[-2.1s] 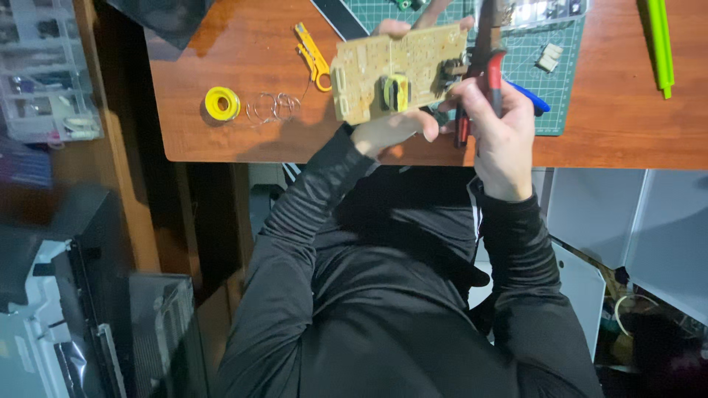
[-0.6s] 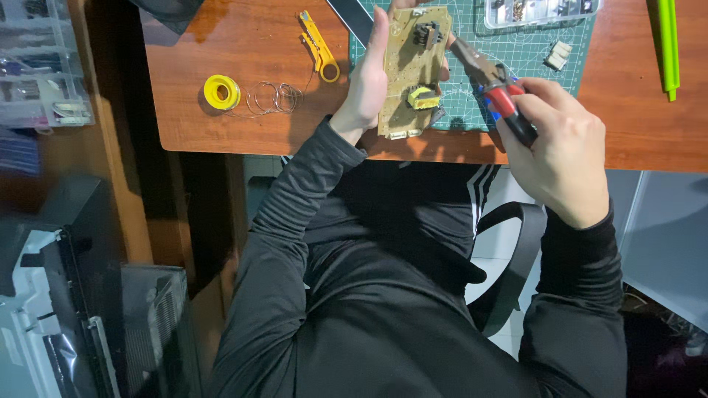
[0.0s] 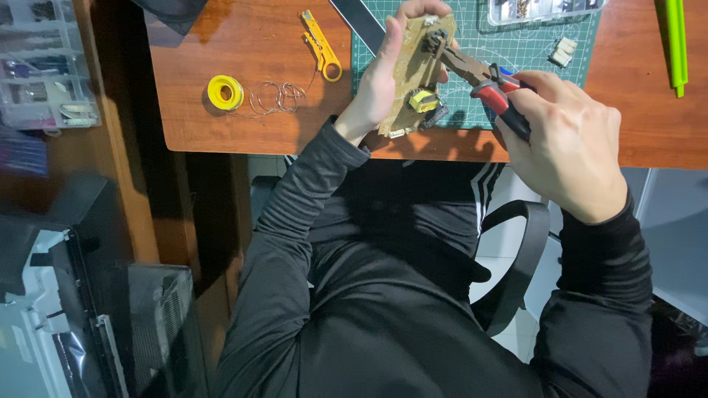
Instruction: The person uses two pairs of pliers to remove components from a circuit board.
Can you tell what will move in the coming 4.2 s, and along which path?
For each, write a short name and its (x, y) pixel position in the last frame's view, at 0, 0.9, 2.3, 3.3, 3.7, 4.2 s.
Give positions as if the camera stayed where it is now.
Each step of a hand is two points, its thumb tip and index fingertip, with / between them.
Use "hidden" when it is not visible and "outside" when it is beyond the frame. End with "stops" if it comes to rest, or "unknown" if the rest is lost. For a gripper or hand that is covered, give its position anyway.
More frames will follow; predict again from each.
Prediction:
left hand: (391, 27)/(444, 19) (402, 33)/(450, 26) (387, 24)/(443, 17) (422, 38)/(461, 17) (410, 30)/(451, 17) (382, 11)/(437, 7)
right hand: (493, 107)/(516, 110) (494, 107)/(512, 112) (509, 100)/(516, 110) (494, 100)/(517, 94) (493, 103)/(512, 103) (483, 105)/(502, 119)

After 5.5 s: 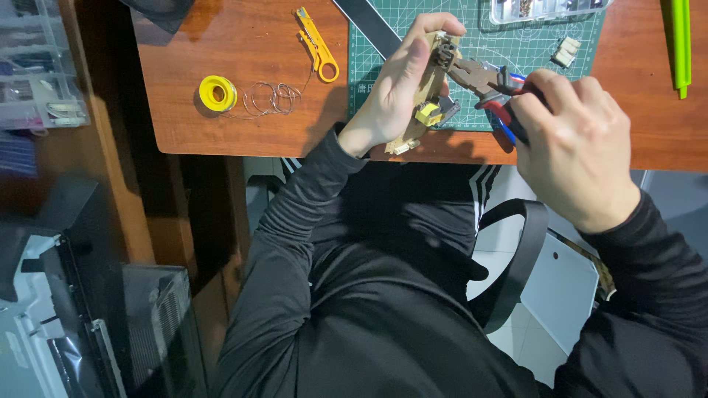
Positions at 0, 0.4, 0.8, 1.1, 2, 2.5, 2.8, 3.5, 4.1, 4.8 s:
tan circuit board: (427, 91) (416, 93) (416, 94) (411, 89) (417, 93) (420, 98) (421, 100) (420, 97) (421, 103) (420, 106)
red and black pliers: (498, 93) (488, 95) (484, 95) (490, 95) (573, 55) (569, 46) (574, 42) (537, 83) (502, 101) (499, 111)
left hand: (419, 49)/(460, 37) (395, 39)/(442, 33) (390, 28)/(442, 32) (380, 22)/(433, 22) (397, 22)/(449, 34) (408, 25)/(455, 41) (410, 28)/(457, 43) (405, 31)/(453, 38) (414, 63)/(456, 49) (420, 64)/(457, 55)
right hand: (509, 104)/(527, 109) (495, 113)/(509, 108) (489, 119)/(491, 114) (488, 115)/(493, 111) (572, 69)/(583, 74) (579, 73)/(578, 66) (591, 87)/(578, 62) (541, 114)/(546, 93) (507, 125)/(519, 109) (513, 122)/(525, 124)

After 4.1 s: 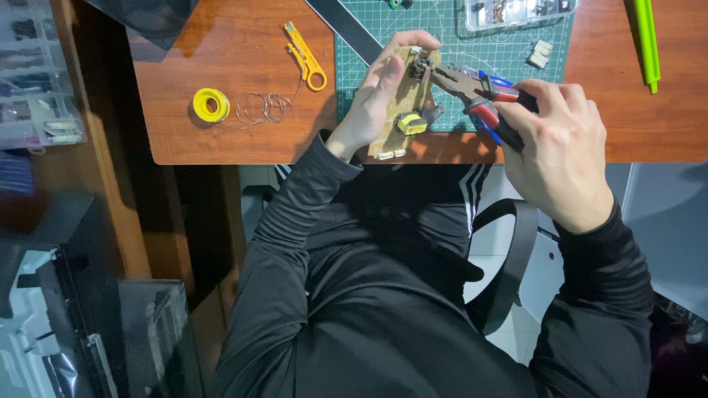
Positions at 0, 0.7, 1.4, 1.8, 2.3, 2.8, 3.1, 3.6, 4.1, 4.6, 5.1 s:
red and black pliers: (482, 99) (480, 109) (470, 101) (477, 97) (472, 97) (474, 95) (481, 88) (563, 36) (551, 35) (543, 34) (545, 33)
left hand: (395, 65)/(435, 52) (400, 66)/(436, 57) (389, 55)/(429, 50) (407, 63)/(436, 56) (388, 49)/(428, 50) (378, 37)/(422, 40) (367, 34)/(416, 32) (364, 31)/(420, 37) (366, 31)/(418, 35) (372, 33)/(422, 37) (398, 50)/(445, 54)
right hand: (488, 122)/(499, 107) (493, 119)/(505, 120) (499, 120)/(490, 121) (488, 105)/(502, 119) (472, 109)/(497, 112) (472, 115)/(473, 107) (473, 109)/(481, 114) (561, 48)/(570, 57) (582, 75)/(566, 58) (589, 65)/(565, 63) (588, 73)/(571, 52)

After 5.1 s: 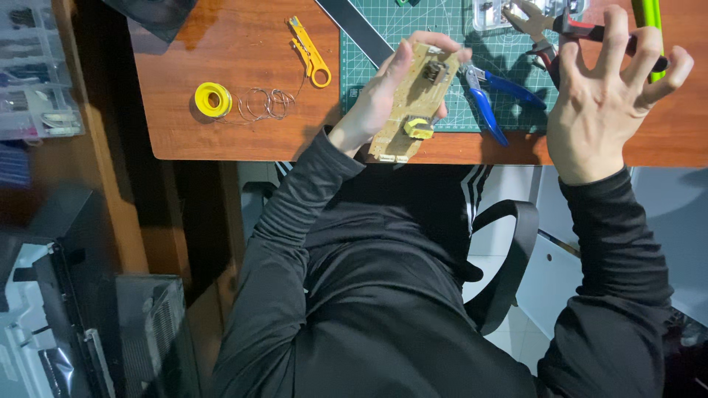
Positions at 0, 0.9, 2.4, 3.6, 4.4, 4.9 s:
tan circuit board: (415, 103) (470, 52) (402, 108) (400, 106) (395, 92) (397, 94)
red and black pliers: (553, 33) (561, 32) (489, 100) (479, 93) (482, 75) (551, 47)
left hand: (406, 48)/(453, 53) outside/(507, 24) (402, 51)/(443, 63) (398, 54)/(436, 58) (360, 34)/(410, 30) (368, 32)/(419, 34)
right hand: (596, 75)/(579, 53) (594, 79)/(585, 60) (532, 119)/(527, 131) (511, 105)/(513, 127) (479, 101)/(488, 89) (542, 66)/(561, 64)

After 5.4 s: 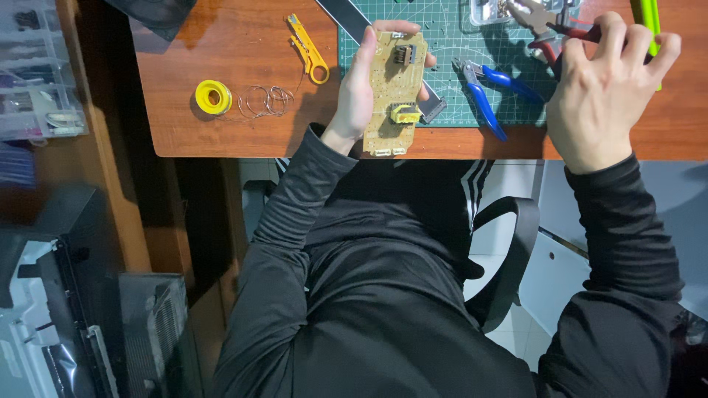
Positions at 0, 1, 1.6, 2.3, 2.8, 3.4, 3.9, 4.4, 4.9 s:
tan circuit board: (395, 93) (462, 47) (456, 45) (412, 56) (396, 62) (395, 80) (380, 81) (374, 85) (379, 86)
red and black pliers: (555, 33) (568, 23) (569, 25) (472, 103) (478, 72) (488, 84) (542, 82) (585, 75) (584, 72)
left hand: (369, 31)/(416, 35) outside/(503, 17) outside/(491, 24) (368, 1)/outside (353, 54)/(411, 22) (350, 81)/(373, 36) (335, 76)/(384, 46) (332, 75)/(367, 45) (337, 68)/(375, 48)
right hand: (585, 64)/(579, 56) (587, 58)/(582, 47) (593, 55)/(582, 49) (452, 115)/(448, 116) (447, 108)/(443, 114) (454, 105)/(443, 110) (486, 96)/(481, 89) (562, 92)/(579, 92) (564, 91)/(581, 94)

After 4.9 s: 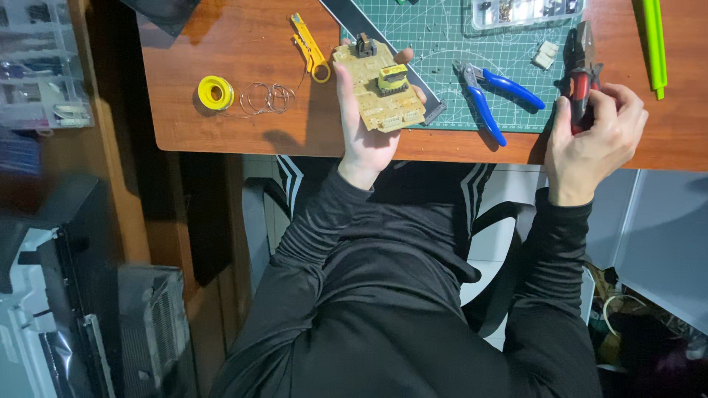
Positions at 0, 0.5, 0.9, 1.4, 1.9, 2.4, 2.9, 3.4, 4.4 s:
tan circuit board: (379, 86) (387, 81) (391, 72) (388, 51) (387, 55) (381, 55) (381, 61) (377, 62) (358, 63)
red and black pliers: (581, 77) (568, 85) stops
blue flush cutters: (492, 93) (480, 95) (488, 83) (496, 99) (483, 56) (505, 84) (451, 119) (449, 120) (430, 113)
left hand: (338, 68)/(376, 49) (347, 59)/(387, 41) (351, 48)/(397, 34) (344, 37)/(402, 17) (349, 37)/(396, 21) (346, 38)/(386, 21) (345, 42)/(405, 35) (342, 51)/(413, 38) (337, 62)/(396, 44)
right hand: (565, 98)/(582, 101) (507, 105)/(522, 87) (520, 95)/(531, 86) (520, 114)/(491, 102) (507, 90)/(501, 88) (539, 134)/(521, 133) (464, 147)/(472, 128) (471, 144)/(488, 155) (452, 150)/(469, 140)

